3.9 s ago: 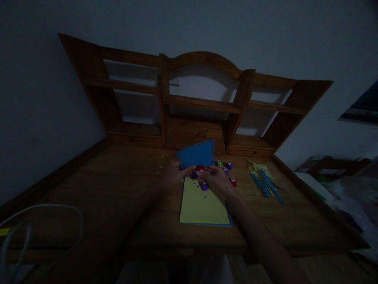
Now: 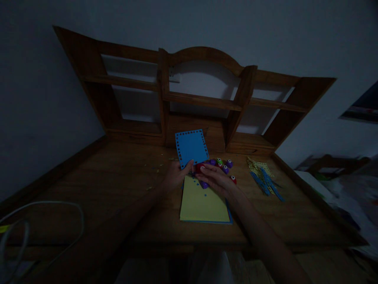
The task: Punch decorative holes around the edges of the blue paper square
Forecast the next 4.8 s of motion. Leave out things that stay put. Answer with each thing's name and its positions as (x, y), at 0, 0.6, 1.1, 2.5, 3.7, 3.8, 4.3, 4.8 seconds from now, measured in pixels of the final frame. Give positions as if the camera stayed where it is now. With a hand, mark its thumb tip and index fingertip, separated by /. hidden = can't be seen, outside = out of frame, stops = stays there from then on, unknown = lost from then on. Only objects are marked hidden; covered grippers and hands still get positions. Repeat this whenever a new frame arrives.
blue paper square: (192, 148) (193, 150) (192, 151) (195, 154) (190, 148) (189, 148) (184, 147) (184, 148)
red craft punch: (199, 168) (200, 168) (201, 169) (201, 170) (201, 168) (201, 168) (210, 162) (213, 165)
left hand: (192, 162)/(191, 170) (193, 163)/(192, 173) (193, 164)/(191, 174) (196, 167)/(193, 177) (192, 161)/(191, 170) (191, 161)/(190, 168) (188, 157)/(187, 166) (187, 158)/(186, 164)
right hand: (203, 171)/(200, 167) (204, 166)/(199, 167) (205, 165)/(200, 167) (204, 167)/(202, 170) (201, 169)/(200, 171) (201, 169)/(200, 170) (214, 157)/(207, 162) (215, 156)/(205, 163)

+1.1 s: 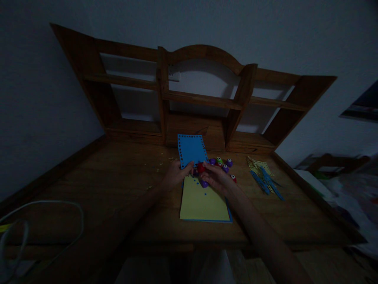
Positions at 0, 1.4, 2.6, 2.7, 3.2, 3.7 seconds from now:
blue paper square: (192, 150) (195, 153) (190, 147) (189, 147) (184, 146) (184, 147)
red craft punch: (201, 168) (201, 169) (201, 167) (201, 167) (210, 161) (213, 164)
left hand: (193, 163)/(191, 173) (196, 166)/(193, 176) (192, 160)/(191, 169) (191, 160)/(190, 168) (187, 156)/(187, 165) (187, 157)/(186, 163)
right hand: (205, 164)/(200, 166) (204, 166)/(202, 169) (201, 168)/(200, 170) (201, 168)/(200, 169) (214, 156)/(206, 161) (215, 155)/(205, 162)

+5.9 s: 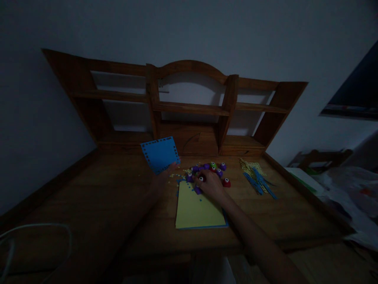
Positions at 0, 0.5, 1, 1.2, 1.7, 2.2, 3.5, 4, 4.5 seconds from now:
green craft punch: (213, 166) (213, 166) (213, 166) (213, 166) hidden hidden (204, 164) stops
right hand: (195, 177)/(199, 178) (196, 175)/(200, 178) (210, 163)/(210, 169) (216, 160)/(216, 166) (210, 165)/(209, 168) (204, 172)/(205, 170) (205, 163)/(205, 160) (207, 161)/(205, 162) (206, 162)/(204, 164)

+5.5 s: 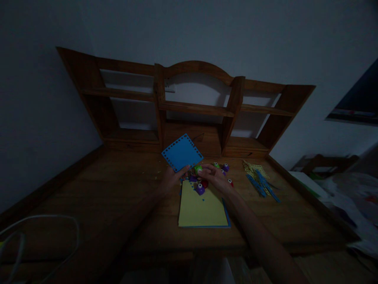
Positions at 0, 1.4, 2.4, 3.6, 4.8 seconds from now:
blue paper square: (182, 154) (189, 160) (185, 158) (182, 156) (181, 157)
green craft punch: (198, 170) (202, 172) (200, 171) (206, 165) (216, 166)
left hand: (188, 167)/(187, 170) (192, 174)/(189, 175) (190, 170)/(188, 172) (188, 167)/(186, 168) (181, 162)/(185, 172)
right hand: (201, 174)/(200, 168) (200, 171)/(201, 171) (198, 174)/(200, 171) (208, 164)/(206, 164) (204, 174)/(205, 171)

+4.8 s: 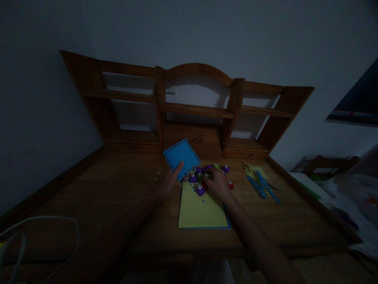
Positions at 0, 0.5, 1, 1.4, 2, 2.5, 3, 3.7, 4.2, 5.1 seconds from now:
green craft punch: (200, 177) (200, 177) (200, 177) (200, 177) (200, 179) (203, 171) (208, 166) (201, 169) stops
left hand: (182, 163)/(185, 173) (182, 163)/(185, 170) (181, 163)/(185, 172) (180, 160)/(188, 175) (179, 160)/(187, 176) (179, 160)/(187, 176) (179, 160)/(188, 175) (179, 161)/(188, 176) (179, 161)/(187, 176) (190, 170)/(188, 167)
right hand: (205, 176)/(205, 172) (205, 176)/(204, 174) (204, 176)/(204, 174) (201, 178)/(201, 173) (200, 181)/(200, 174) (202, 171)/(203, 170) (206, 167)/(203, 163) (203, 171)/(200, 164) (208, 164)/(200, 171) (199, 178)/(198, 171)

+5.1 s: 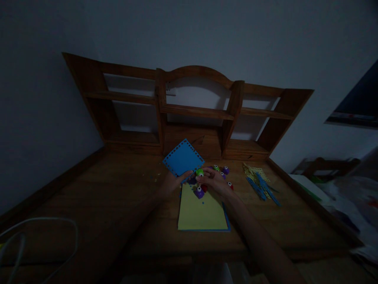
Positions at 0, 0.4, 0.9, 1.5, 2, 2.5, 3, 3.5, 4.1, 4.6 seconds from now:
left hand: (190, 171)/(187, 169) (191, 172)/(186, 176) (190, 171)/(185, 174) (189, 171)/(184, 174) (190, 171)/(186, 173) (191, 174)/(187, 176) (191, 175)/(187, 176) stops
right hand: (199, 179)/(198, 172) (198, 179)/(199, 172) (199, 178)/(200, 173) (199, 179)/(199, 173) (199, 179)/(199, 173) (200, 174)/(200, 173) (203, 171)/(202, 173) stops

